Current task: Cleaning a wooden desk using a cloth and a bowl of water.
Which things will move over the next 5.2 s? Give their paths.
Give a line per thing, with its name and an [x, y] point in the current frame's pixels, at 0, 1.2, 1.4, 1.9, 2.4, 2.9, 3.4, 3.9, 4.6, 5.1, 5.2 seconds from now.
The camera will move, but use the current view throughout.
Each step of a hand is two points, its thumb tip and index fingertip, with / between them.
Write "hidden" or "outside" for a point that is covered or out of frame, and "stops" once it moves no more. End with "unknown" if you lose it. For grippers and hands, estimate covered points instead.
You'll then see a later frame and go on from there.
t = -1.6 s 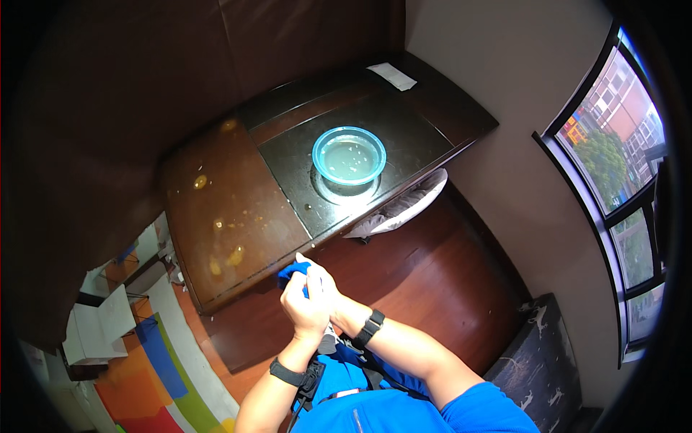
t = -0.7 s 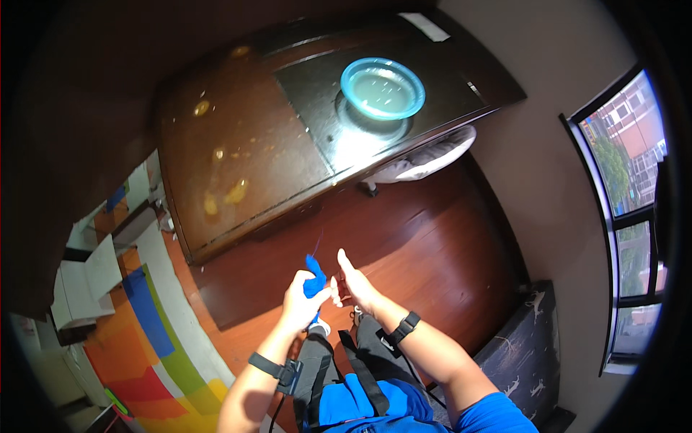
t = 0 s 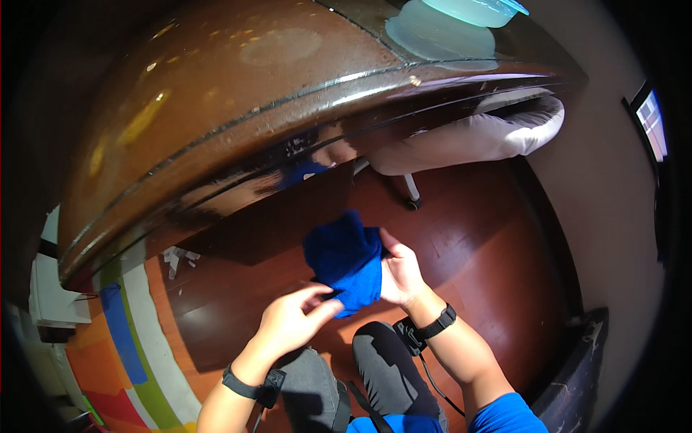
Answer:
blue cloth: [346, 263] [321, 244] [322, 235] [321, 235] [320, 234] [302, 226] [254, 194] [235, 220] [215, 213] [262, 165] [284, 190]
left hand: [340, 308]/[328, 286] [308, 251]/[298, 238] [294, 250]/[284, 243] [283, 243]/[283, 228] [275, 243]/[271, 239] [255, 222]/[248, 225] [328, 180]/[307, 150] [164, 222]/[155, 210] [211, 217]/[167, 224] [274, 192]/[239, 175] [289, 212]/[269, 198]
right hand: [384, 229]/[347, 234] [342, 236]/[339, 229] [362, 220]/[360, 214] [358, 205]/[355, 198] [364, 200]/[363, 193] [358, 180]/[357, 167] [298, 148]/[314, 115] [180, 242]/[164, 224] [218, 227]/[204, 208] [281, 180]/[279, 155] [294, 198]/[294, 178]

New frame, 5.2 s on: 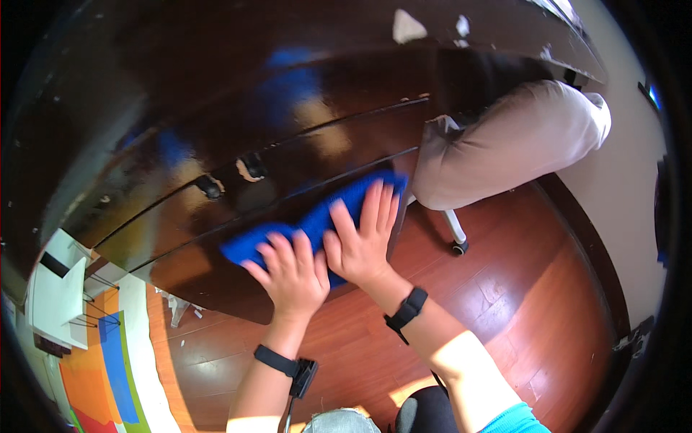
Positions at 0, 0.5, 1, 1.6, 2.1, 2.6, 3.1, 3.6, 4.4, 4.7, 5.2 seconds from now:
blue cloth: [315, 220] [353, 178] [322, 261] [264, 296] [341, 263] [345, 291] [319, 299] [261, 326] [376, 259] [375, 256] [393, 304]
left hand: [321, 252]/[293, 229] [352, 224]/[339, 186] [319, 290]/[296, 270] [259, 316]/[222, 312] [342, 293]/[328, 272] [332, 321]/[340, 298] [310, 329]/[307, 308] [292, 335]/[288, 328] [395, 297]/[361, 272] [402, 294]/[370, 267] [387, 312]/[374, 317]
right hand: [328, 233]/[329, 203] [360, 197]/[380, 155] [317, 283]/[330, 252] [260, 330]/[239, 311] [344, 277]/[344, 259] [342, 299]/[363, 280] [328, 308]/[322, 297] [279, 336]/[260, 321] [369, 284]/[359, 272] [364, 276]/[371, 253] [408, 312]/[398, 289]

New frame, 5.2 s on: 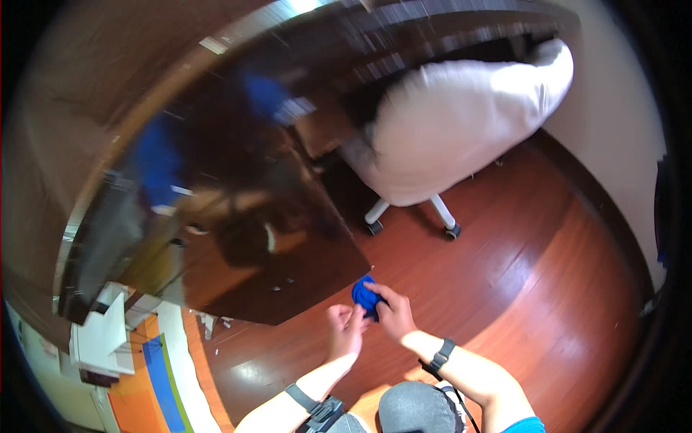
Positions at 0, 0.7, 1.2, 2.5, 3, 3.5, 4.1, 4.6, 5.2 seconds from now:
blue cloth: [365, 297] hidden hidden [73, 271] [142, 275] [138, 238] [192, 233] [195, 261] [193, 210]

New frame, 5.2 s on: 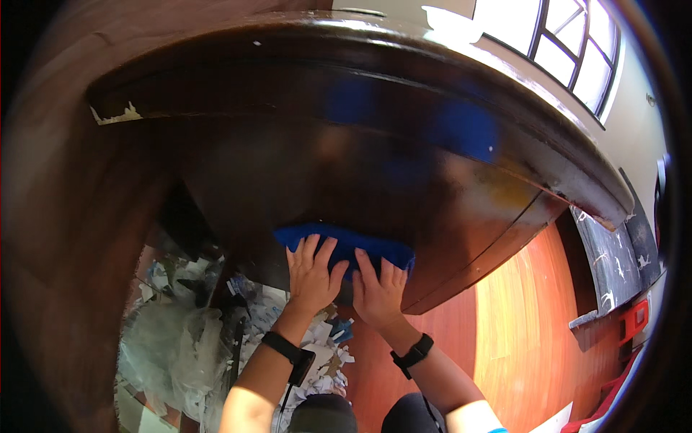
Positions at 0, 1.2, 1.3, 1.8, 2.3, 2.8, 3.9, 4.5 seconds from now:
blue cloth: [346, 246] [217, 145] [213, 145] [271, 243] [268, 273] [300, 241] [446, 241] [464, 269]
left hand: [347, 255]/[333, 229] [243, 143]/[190, 124] [237, 132]/[182, 114] [283, 243]/[243, 234] [261, 268]/[237, 260] [309, 236]/[262, 227] [436, 266]/[431, 227] [441, 292]/[457, 270]
right hand: [353, 271]/[357, 244] [225, 212]/[238, 150] [214, 202]/[225, 135] [275, 287]/[275, 249] [265, 305]/[261, 278] [312, 284]/[311, 252] [443, 263]/[467, 243] [446, 279]/[468, 260]

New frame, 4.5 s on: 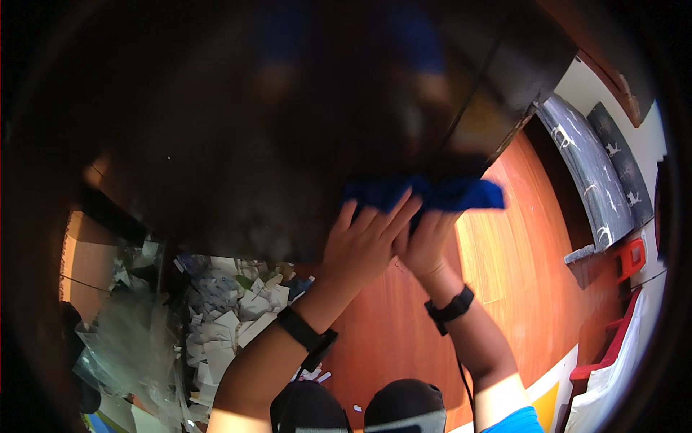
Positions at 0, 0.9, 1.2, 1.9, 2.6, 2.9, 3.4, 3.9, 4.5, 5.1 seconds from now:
blue cloth: [422, 195] [298, 248] [287, 251] [274, 258] [407, 237] [387, 252] [439, 299] hidden hidden hidden
left hand: [394, 231]/[410, 198] [310, 258]/[258, 250] [299, 261]/[251, 249] [287, 264]/[280, 255] [416, 252]/[415, 244] [387, 261]/[391, 258] [420, 278]/[428, 287] unknown
right hand: [399, 213]/[424, 181] [324, 274]/[315, 261] [315, 278]/[308, 266] [292, 277]/[281, 264] [407, 261]/[403, 251] [381, 282]/[377, 268] [424, 342]/[430, 324] unknown

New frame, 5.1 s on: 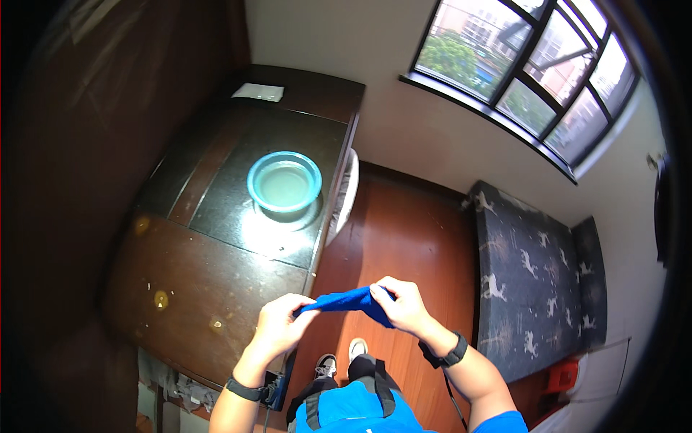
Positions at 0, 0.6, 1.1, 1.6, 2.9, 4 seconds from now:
blue cloth: [351, 301] [272, 169] [268, 197] [274, 188] [288, 177] [288, 180]
left hand: [316, 310]/[313, 303] [261, 189]/[257, 187] [295, 210]/[286, 206] [286, 197]/[278, 196] [299, 168]/[293, 172] [260, 173]/[269, 176]
right hand: [371, 288]/[371, 295] [289, 164]/[289, 164] [296, 204]/[294, 202] [285, 185]/[287, 181] [282, 174]/[282, 183] [282, 167]/[279, 189]

